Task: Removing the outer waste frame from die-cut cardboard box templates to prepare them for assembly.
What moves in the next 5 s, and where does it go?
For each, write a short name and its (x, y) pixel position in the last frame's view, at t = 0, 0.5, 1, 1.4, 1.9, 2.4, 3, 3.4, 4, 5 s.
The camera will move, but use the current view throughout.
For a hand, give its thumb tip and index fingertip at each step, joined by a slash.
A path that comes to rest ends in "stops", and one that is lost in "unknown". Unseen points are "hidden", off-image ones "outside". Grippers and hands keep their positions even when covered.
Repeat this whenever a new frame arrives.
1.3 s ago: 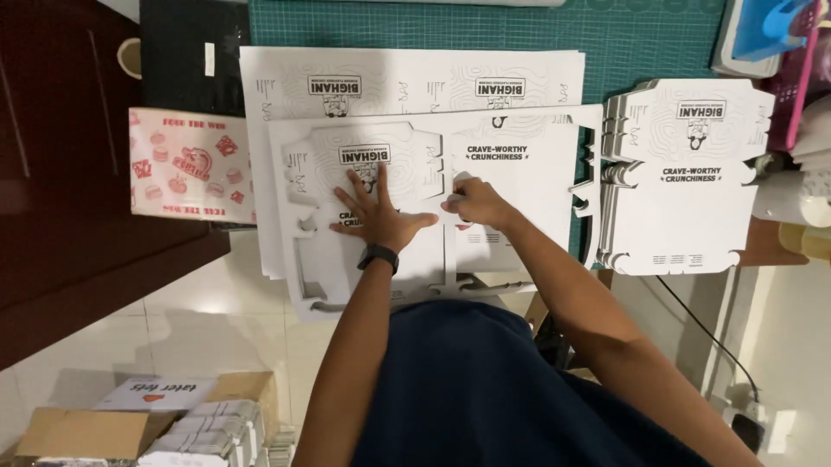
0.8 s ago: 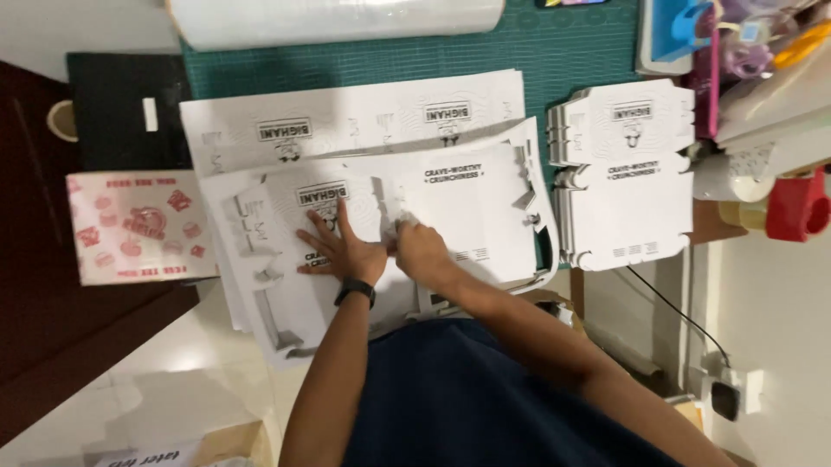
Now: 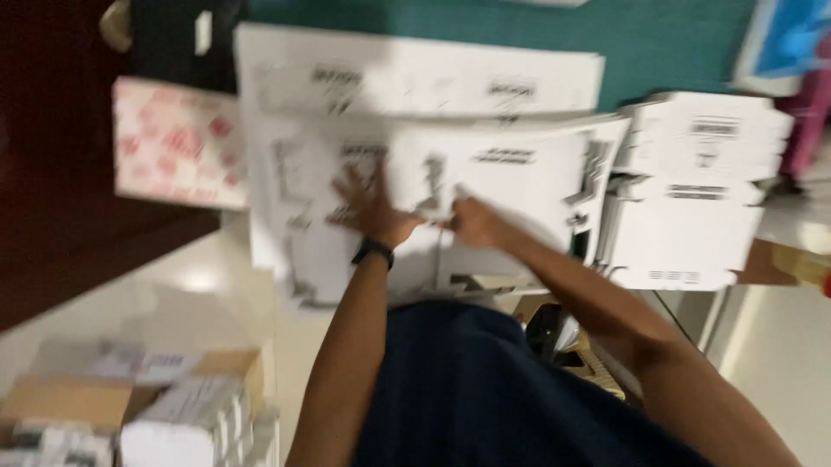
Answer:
left hand: (425, 213)/(374, 153) (444, 230)/(388, 161) (433, 234)/(386, 166) (439, 229)/(384, 162) (419, 242)/(385, 173) (304, 244)/(298, 200) (295, 246)/(285, 209) (301, 244)/(288, 208) (292, 248)/(291, 208) (276, 266)/(279, 227)
right hand: (437, 223)/(457, 224) (449, 231)/(447, 221) (443, 234)/(449, 241) (448, 257)/(468, 272) (442, 233)/(466, 236) (445, 232)/(461, 235) (430, 227)/(445, 214) (435, 220)/(456, 180) (363, 281)/(331, 218) (353, 280)/(325, 216)

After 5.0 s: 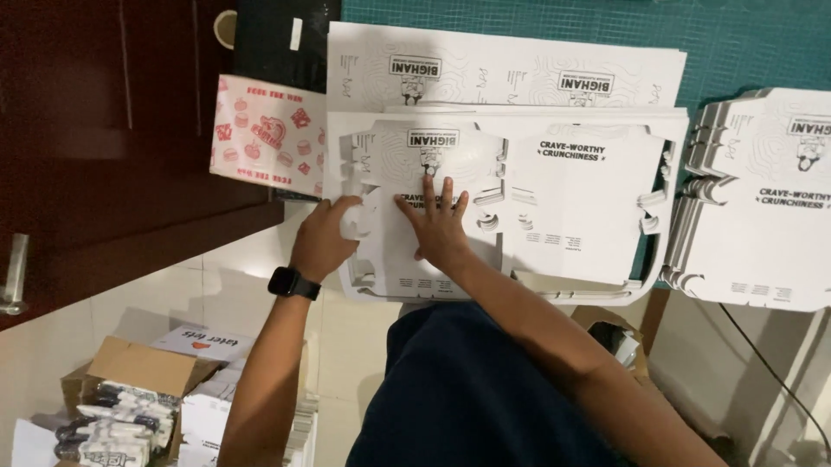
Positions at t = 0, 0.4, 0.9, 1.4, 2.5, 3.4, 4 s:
white cardboard waste frame: (504, 205) (520, 215) (518, 211) (521, 215) (524, 233) (535, 299) (549, 383)
left hand: (352, 238)/(358, 201) (352, 258)/(356, 227) (372, 229)/(376, 203) (377, 224)/(391, 202) (368, 257)/(369, 219) (373, 370)/(370, 325) (282, 424)/(247, 402)
right hand: (418, 261)/(397, 197) (420, 262)/(399, 199) (421, 259)/(400, 196) (426, 262)/(403, 198) (663, 230)/(664, 191) (668, 313)/(676, 264) (802, 397)/(817, 342)

